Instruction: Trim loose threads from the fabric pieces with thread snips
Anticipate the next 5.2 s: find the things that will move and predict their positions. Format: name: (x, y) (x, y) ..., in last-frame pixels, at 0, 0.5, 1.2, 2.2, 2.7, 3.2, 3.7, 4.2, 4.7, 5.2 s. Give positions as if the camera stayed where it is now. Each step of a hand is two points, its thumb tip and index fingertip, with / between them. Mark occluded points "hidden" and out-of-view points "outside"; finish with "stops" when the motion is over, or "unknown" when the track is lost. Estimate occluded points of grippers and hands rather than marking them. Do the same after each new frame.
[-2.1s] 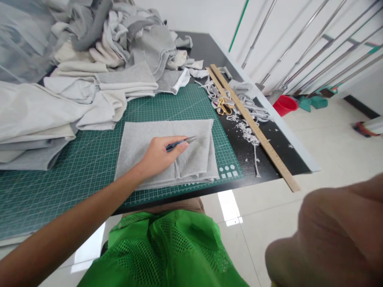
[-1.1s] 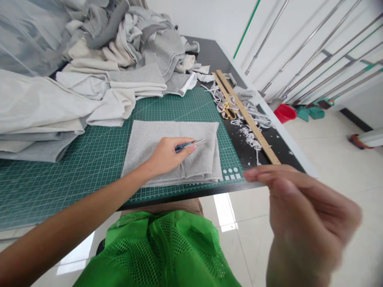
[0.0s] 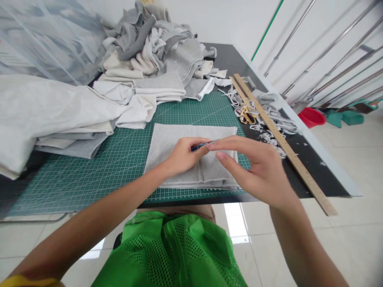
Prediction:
blue thread snips: (202, 145) (152, 91) (150, 122) (152, 123) stops
light gray folded fabric piece: (194, 157) (194, 157) (194, 157) (187, 155) (186, 154) (186, 154) (186, 154) (189, 155) (187, 155) (184, 155)
left hand: (213, 147)/(217, 146) (154, 94)/(160, 99) (155, 123)/(166, 128) stops
right hand: (217, 153)/(206, 152) (176, 186)/(168, 165) (160, 186)/(154, 172) (151, 173)/(143, 174) (151, 173)/(143, 174) (151, 173)/(142, 173) (150, 174)/(142, 173) (159, 181)/(137, 183) (147, 182)/(134, 176) (148, 174)/(135, 175)

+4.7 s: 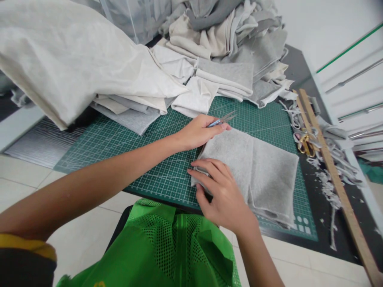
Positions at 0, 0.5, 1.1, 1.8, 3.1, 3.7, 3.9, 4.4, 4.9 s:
blue thread snips: (221, 120) (222, 121) (221, 120) (221, 121) (219, 110) (203, 145) (206, 154) (203, 165) (202, 166)
light gray folded fabric piece: (248, 172) (245, 172) (247, 172) (250, 172) (257, 178) stops
left hand: (226, 126)/(231, 131) (226, 128)/(231, 132) (227, 128)/(231, 133) (227, 128)/(230, 131) (234, 115)/(232, 115) (226, 151)/(223, 139) (223, 168)/(219, 152) (219, 179)/(204, 169) (207, 172)/(196, 168)
right hand: (198, 186)/(186, 174) (204, 179)/(191, 176) (207, 182)/(198, 178) (209, 175)/(203, 182) (210, 177)/(203, 185) (213, 174)/(208, 184) (215, 173)/(210, 184) (217, 172)/(213, 184) (219, 172)/(217, 186)

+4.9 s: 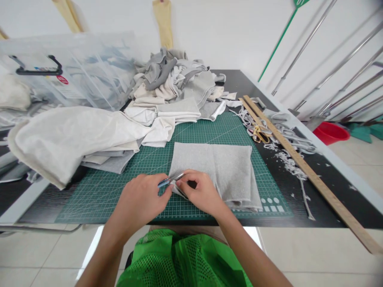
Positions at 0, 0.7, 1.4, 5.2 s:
blue thread snips: (169, 181) (160, 182) (147, 164) hidden
light gray folded fabric piece: (214, 175) (213, 174) (90, 127) (90, 127)
left hand: (171, 184)/(167, 185) (169, 182)/(168, 177) (155, 161)/(158, 157) unknown
right hand: (179, 181)/(177, 193) (177, 185)/(174, 193) (227, 158)/(222, 148) unknown

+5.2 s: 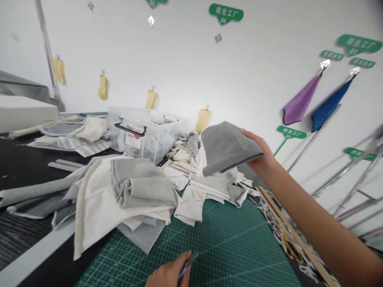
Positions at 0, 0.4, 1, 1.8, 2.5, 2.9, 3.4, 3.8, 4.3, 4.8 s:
blue thread snips: hidden (175, 259) (175, 259) (174, 262) (175, 262) (176, 261) (212, 253) (217, 241) (217, 249) (216, 253)
dark gray fabric piece with white lining: hidden (245, 259) (240, 284) (247, 285) outside outside outside outside outside outside

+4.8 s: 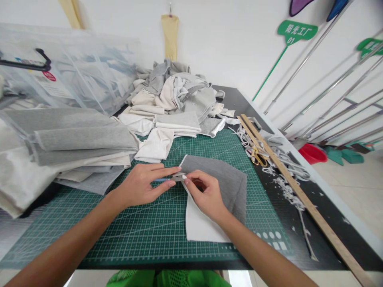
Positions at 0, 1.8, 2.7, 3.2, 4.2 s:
blue thread snips: (172, 179) (154, 156) (156, 159) stops
dark gray fabric piece with white lining: (215, 195) (214, 193) (204, 193) (201, 189) (203, 189)
left hand: (172, 182)/(180, 169) (157, 159)/(164, 154) (166, 160)/(171, 155) stops
right hand: (185, 180)/(183, 182) (183, 180)/(182, 183) (192, 246)/(182, 221) (203, 215)/(199, 221) (207, 210)/(209, 220)

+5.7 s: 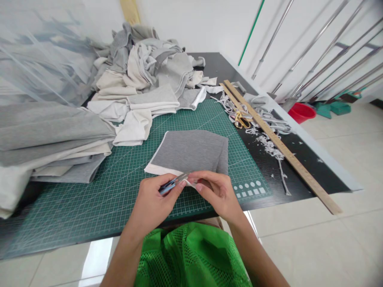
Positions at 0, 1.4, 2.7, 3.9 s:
blue thread snips: (172, 183) (179, 181) (181, 182) (142, 185)
left hand: (185, 182)/(186, 184) (178, 190)/(181, 171) (180, 188)/(182, 174) (147, 184)/(147, 172)
right hand: (195, 184)/(188, 179) (188, 175)/(188, 179) (188, 176)/(189, 178) (185, 181)/(185, 183)

